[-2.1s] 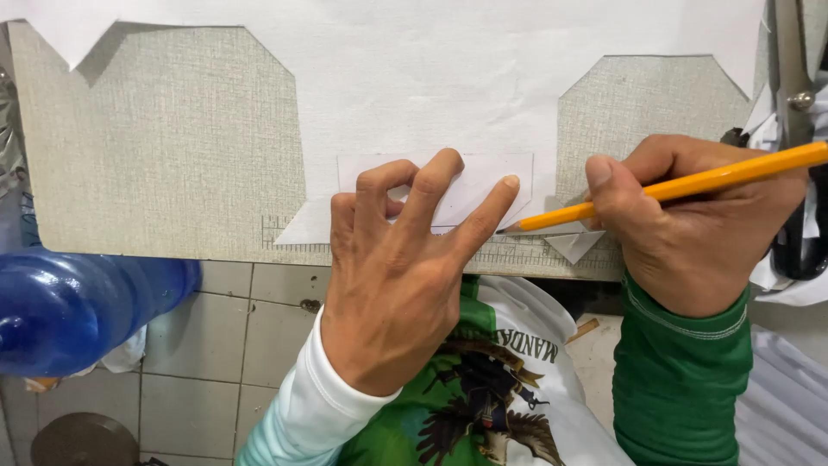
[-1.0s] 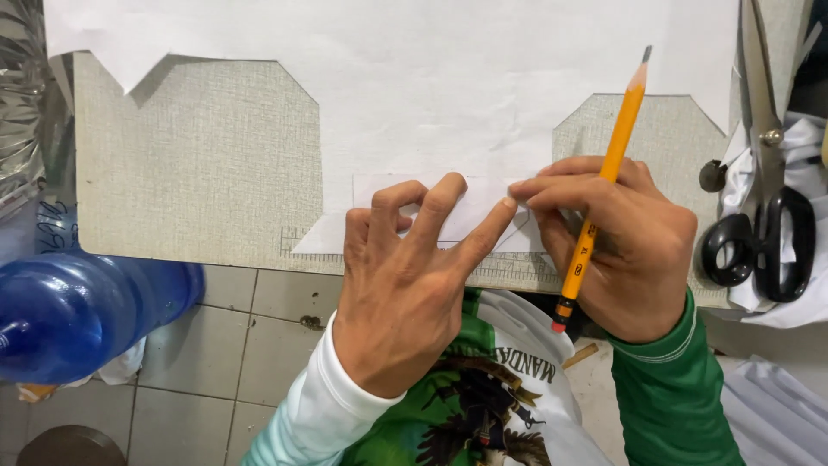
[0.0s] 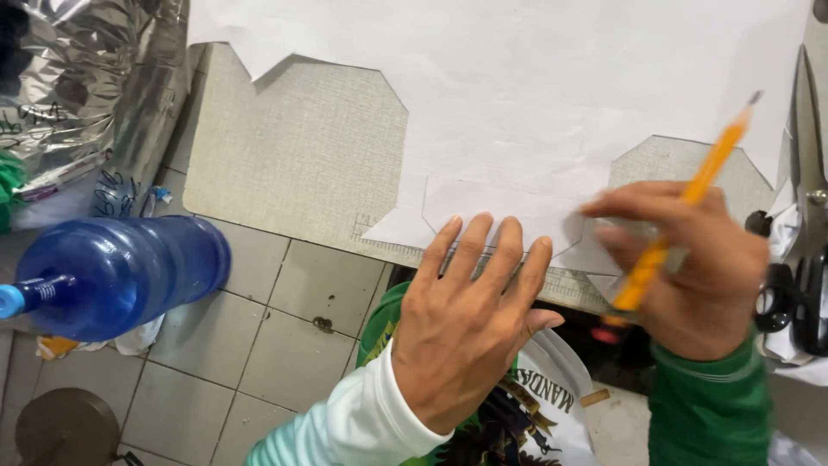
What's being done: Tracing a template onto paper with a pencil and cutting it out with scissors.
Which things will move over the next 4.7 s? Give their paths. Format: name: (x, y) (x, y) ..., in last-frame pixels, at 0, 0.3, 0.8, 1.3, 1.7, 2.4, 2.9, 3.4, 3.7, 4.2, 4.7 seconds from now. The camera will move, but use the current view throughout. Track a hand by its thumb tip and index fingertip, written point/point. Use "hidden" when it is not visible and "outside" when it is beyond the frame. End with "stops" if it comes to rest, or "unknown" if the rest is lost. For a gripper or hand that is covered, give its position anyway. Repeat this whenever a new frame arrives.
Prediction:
yellow pencil with red eraser: (681, 214) (730, 180) (587, 187) (579, 176) (577, 185) (638, 186) (588, 175) (622, 180) (661, 195) (712, 220) (733, 229)
left hand: (569, 311)/(541, 241) (567, 319)/(535, 247) (550, 319)/(541, 243) (545, 323)/(533, 241) (546, 328)/(542, 240) (546, 322)/(545, 244) (542, 326)/(539, 240) (542, 326)/(542, 243) (542, 322)/(542, 244) (548, 318)/(543, 245) (558, 314)/(547, 244)
right hand: (598, 222)/(606, 206) (826, 213)/(752, 149) (527, 194)/(515, 168) (522, 182)/(511, 166) (517, 188)/(503, 172) (563, 185)/(550, 168) (521, 180)/(505, 168) (569, 193)/(544, 175) (585, 192)/(566, 180) (654, 218)/(628, 197) (677, 228)/(658, 208)

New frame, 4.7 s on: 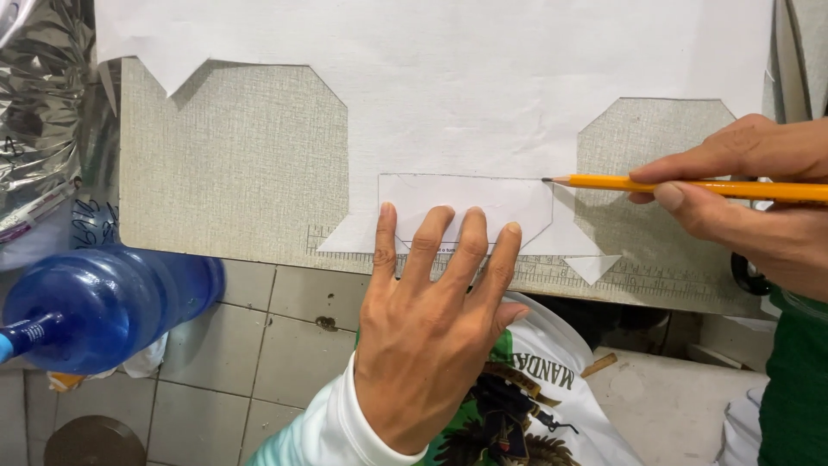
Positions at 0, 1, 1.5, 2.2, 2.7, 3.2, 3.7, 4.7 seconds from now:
yellow pencil with red eraser: (712, 188) (726, 188) (613, 202) (486, 207) (444, 213) (434, 226) outside (271, 276)
left hand: (535, 301)/(512, 229) (530, 302)/(518, 229) (523, 304)/(520, 228) (512, 307)/(501, 247) (433, 244)/(416, 232) (380, 186)/(401, 198) (133, 201)/(79, 194) (334, 214)/(333, 214)
right hand: (653, 192)/(632, 172) (666, 192)/(645, 173) (549, 205)/(535, 153) (495, 213)/(486, 127) (481, 224)/(485, 165) (475, 227)/(467, 195) (509, 206)/(405, 222) (508, 219)/(398, 199)

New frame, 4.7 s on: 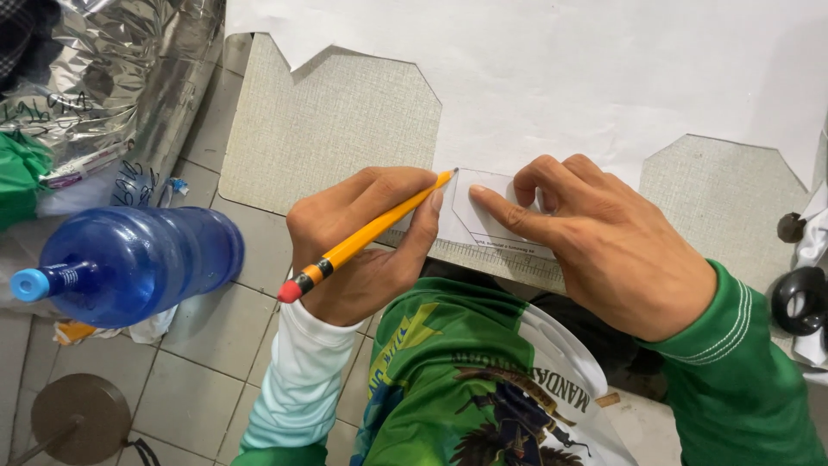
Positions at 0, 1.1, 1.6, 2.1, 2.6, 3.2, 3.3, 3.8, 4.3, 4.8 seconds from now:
yellow pencil with red eraser: (371, 233) (400, 258) (405, 276) (407, 315) (403, 330) (377, 325) (383, 326) (416, 336) (454, 357) (432, 296)
left hand: (437, 187)/(437, 187) (443, 192)/(442, 194) (437, 198)/(440, 200) (432, 222)/(435, 229) (432, 238)/(434, 243) (420, 237)/(416, 224) (422, 243)/(423, 231) (435, 248)/(441, 242) (457, 279)/(469, 269) (330, 375)/(266, 381)

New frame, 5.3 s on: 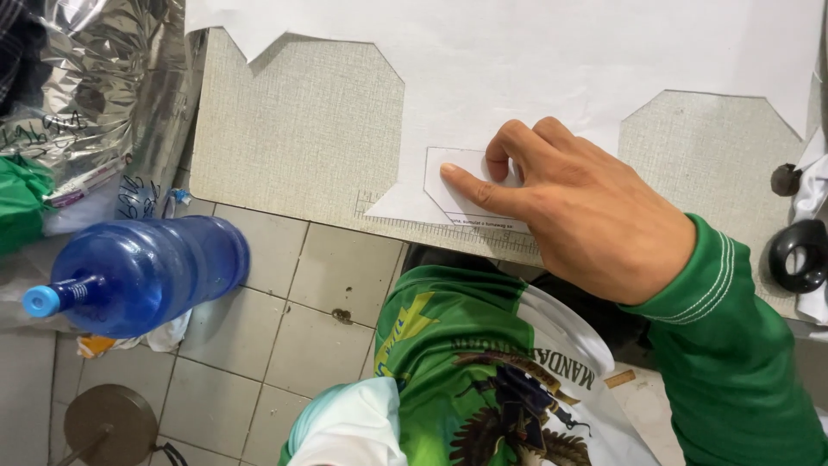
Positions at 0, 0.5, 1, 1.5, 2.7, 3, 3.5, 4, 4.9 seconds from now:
yellow pencil with red eraser: (361, 206) (323, 128) (344, 118) (332, 167) (333, 152) (348, 147) (364, 135) (634, 170) (632, 81)
small white paper template with clipped corners: (502, 189) (502, 189) (656, 310) (778, 180) (515, 138) (527, 112) (553, 120) (553, 120) (529, 110)
right hand: (564, 193)/(452, 177) (504, 218)/(459, 173) (687, 357)/(668, 325) (815, 194)/(791, 181) (511, 129)/(505, 27) (506, 182)/(460, 152) (563, 36)/(590, 24) (656, 14)/outside (591, 116)/(597, 62)

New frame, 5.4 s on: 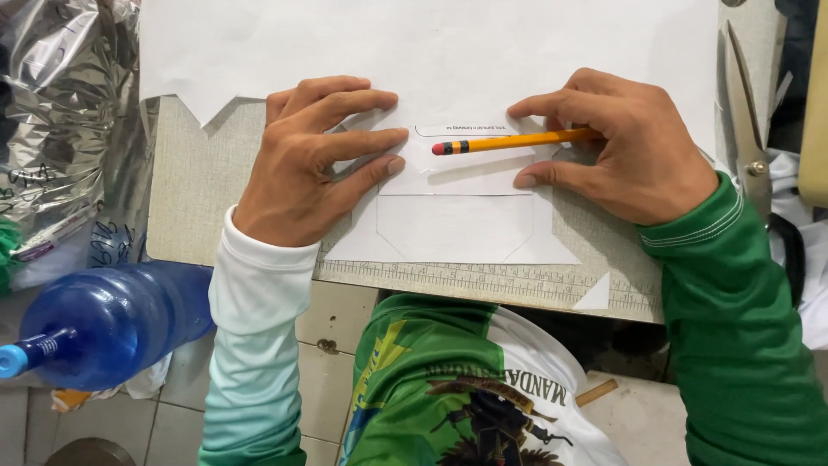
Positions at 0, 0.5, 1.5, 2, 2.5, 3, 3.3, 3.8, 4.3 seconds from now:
left hand: (402, 160)/(403, 145) (400, 159)/(402, 144) (397, 163)/(399, 148) (398, 162)/(400, 146) (397, 160)/(397, 145) (400, 157)/(396, 145) (375, 154)/(433, 154) (425, 170)/(456, 168) (407, 198)/(510, 173)

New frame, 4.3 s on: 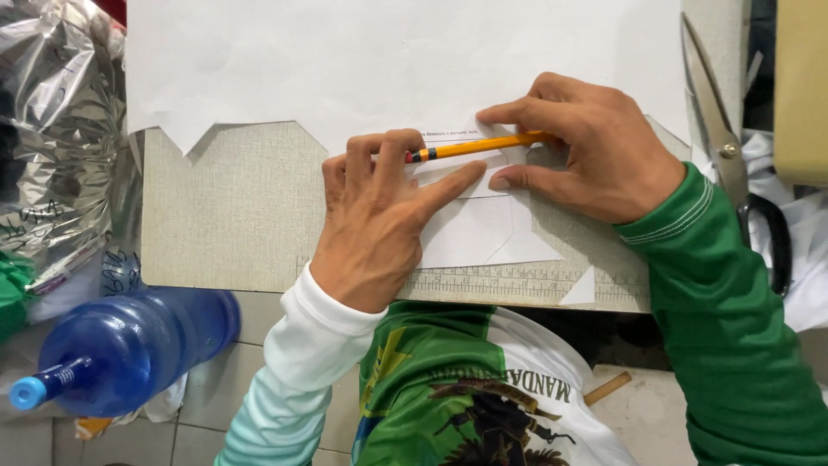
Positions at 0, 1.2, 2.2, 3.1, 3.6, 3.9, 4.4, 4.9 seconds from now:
yellow pencil with red eraser: (502, 142) (691, 113) (570, 258) (560, 295) (611, 275) (605, 193) (594, 173) (588, 177)
left hand: (383, 201)/(479, 168) (481, 177)/(484, 174) (476, 168)/(489, 176) (459, 174)/(484, 176) (456, 175)/(482, 177) (478, 172)/(492, 171) stops
right hand: (497, 183)/(482, 115) (636, 101)/(621, 65) (535, 211)/(537, 187) (524, 231)/(520, 208) (571, 231)/(581, 201) (551, 172)/(546, 132) (538, 163)/(528, 135) (535, 172)/(516, 140)

